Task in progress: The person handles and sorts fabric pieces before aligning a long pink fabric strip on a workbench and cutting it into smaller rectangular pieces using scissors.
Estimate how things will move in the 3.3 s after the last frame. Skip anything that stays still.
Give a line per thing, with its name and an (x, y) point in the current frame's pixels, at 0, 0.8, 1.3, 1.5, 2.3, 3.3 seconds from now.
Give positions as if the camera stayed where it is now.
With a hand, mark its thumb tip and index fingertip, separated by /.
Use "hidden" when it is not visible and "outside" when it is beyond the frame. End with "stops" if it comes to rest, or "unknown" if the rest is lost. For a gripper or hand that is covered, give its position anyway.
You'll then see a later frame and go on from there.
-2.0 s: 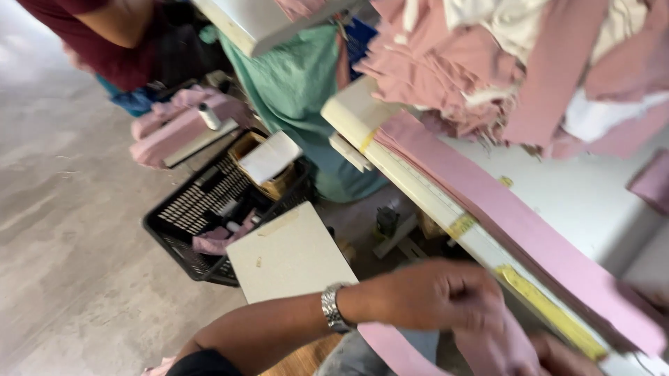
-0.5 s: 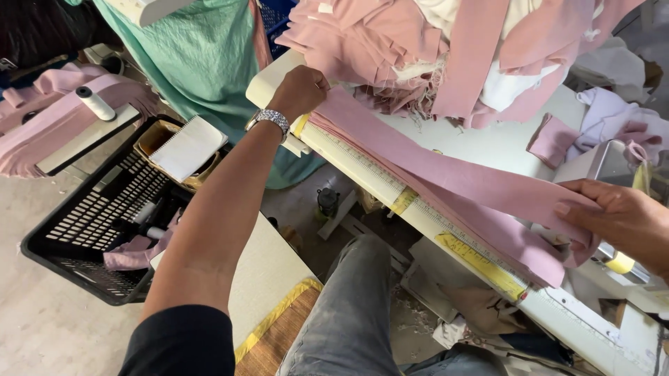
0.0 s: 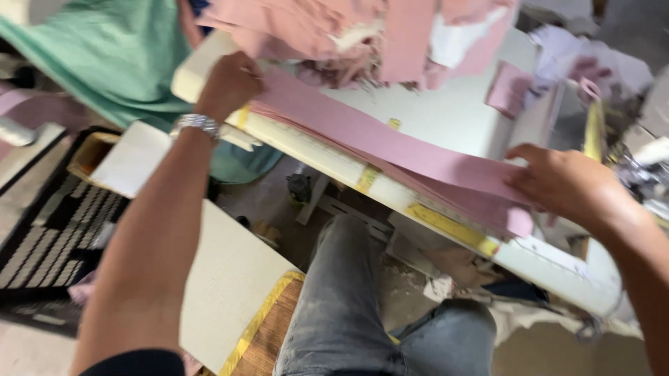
long pink fabric strip: (389, 141) (360, 142) (381, 154) (383, 156) (393, 160) (404, 145)
left hand: (259, 86)/(256, 79) (263, 74)/(265, 62) (290, 94)/(291, 92) (289, 93)/(292, 92) (392, 135)/(392, 136) (338, 92)/(342, 69)
right hand: (509, 180)/(512, 162) (482, 254)/(488, 251) (537, 217)/(533, 227) (543, 216)/(538, 232) (451, 182)/(456, 172) (437, 203)/(446, 168)

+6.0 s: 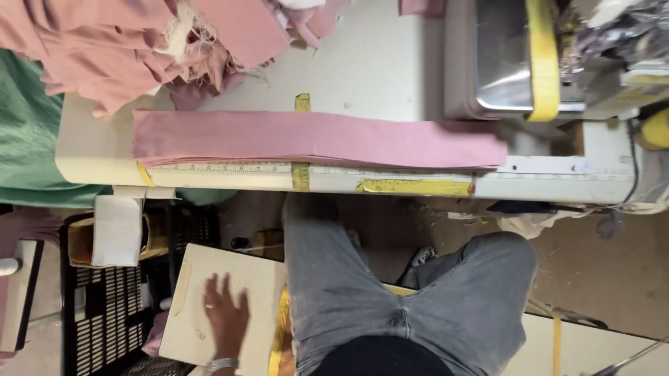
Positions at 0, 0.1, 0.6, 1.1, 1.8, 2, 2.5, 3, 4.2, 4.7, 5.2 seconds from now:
black-handled scissors: hidden (634, 334) (448, 195) (454, 215) (433, 254) (429, 255) (419, 243) (418, 228) (419, 180) (422, 186) (421, 173)
left hand: (245, 288)/(226, 271) (224, 264)/(209, 248) (358, 117)/(360, 82) (366, 135)/(363, 99) (393, 159)/(397, 152) (400, 155)/(395, 151) (404, 149)/(401, 150) (404, 147)/(399, 148) (402, 154)/(407, 146) (405, 153)/(403, 149) (406, 151)/(410, 147)

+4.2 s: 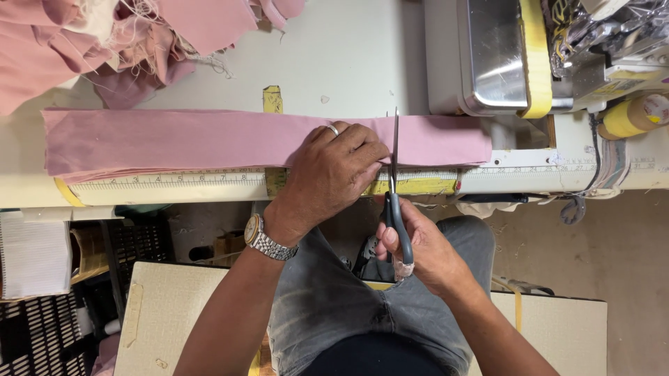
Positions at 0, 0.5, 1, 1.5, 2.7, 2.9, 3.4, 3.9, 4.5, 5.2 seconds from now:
stack of pink fabric strips: (267, 140) (267, 141) (268, 140) (269, 140) (243, 139) stops
black-handled scissors: (393, 190) (396, 195) (395, 182) (398, 171) (415, 177) (425, 243) (398, 258) (391, 221) (391, 195) (389, 166)
left hand: (376, 164)/(381, 156) (379, 163)/(378, 159) (381, 161)/(385, 157) (383, 159)/(388, 155) (351, 136)/(361, 130) (232, 160)/(218, 147) (372, 169)/(364, 168) (370, 164)/(368, 164) (369, 167)/(373, 164) (374, 163)/(376, 166)
right hand: (380, 234)/(374, 205) (383, 238)/(379, 217) (390, 223)/(378, 209) (395, 203)/(388, 219) (402, 224)/(389, 192) (418, 302)/(400, 248) (401, 312)/(380, 272) (395, 274)/(375, 240) (387, 235)/(376, 222) (399, 192)/(379, 209)

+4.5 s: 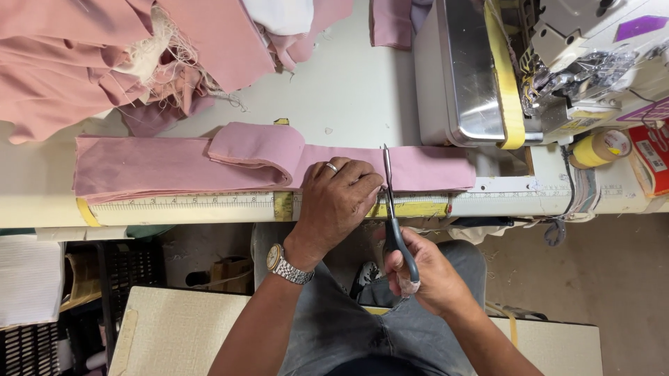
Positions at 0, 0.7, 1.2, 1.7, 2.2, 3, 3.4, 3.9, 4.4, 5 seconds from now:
black-handled scissors: (391, 213) (389, 186) (411, 184) (410, 275) (400, 271) (392, 243) (389, 212) (390, 199) (390, 191) (391, 183)
left hand: (372, 187)/(376, 184) (376, 183)/(378, 185) (372, 181)/(380, 183) (366, 205)/(369, 198) (376, 189)/(373, 187) (376, 187)/(372, 185) (378, 187)/(376, 185) stops
right hand: (389, 249)/(377, 239) (400, 209)/(380, 226) (399, 232)/(389, 212) (410, 327)/(394, 287) (403, 318)/(384, 284) (394, 290)/(379, 262) (386, 249)/(372, 234) (395, 233)/(375, 234) (398, 216)/(378, 228) (394, 214)/(382, 224)

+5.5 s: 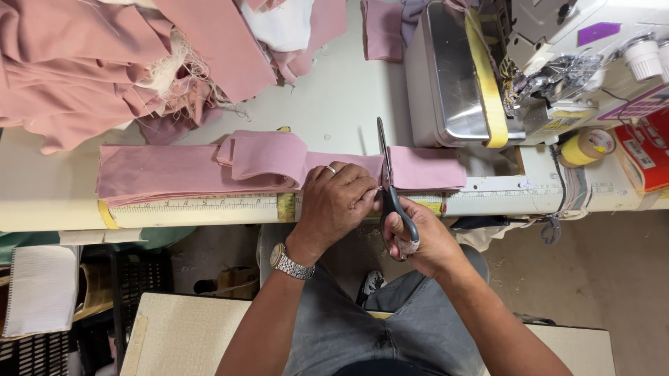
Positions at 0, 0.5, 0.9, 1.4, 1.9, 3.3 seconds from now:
black-handled scissors: (387, 184) (398, 181) (409, 266) (392, 255) (389, 234) (383, 199)
left hand: (375, 189)/(372, 190) (376, 190)/(373, 192) (249, 178)/(243, 167) (367, 202)/(374, 189) (368, 189)/(373, 184) (371, 195)/(374, 195)
right hand: (387, 213)/(384, 224) (395, 208)/(385, 212) (411, 318)/(393, 279) (399, 299)/(379, 276) (393, 275)/(377, 254) (388, 224)/(381, 240)

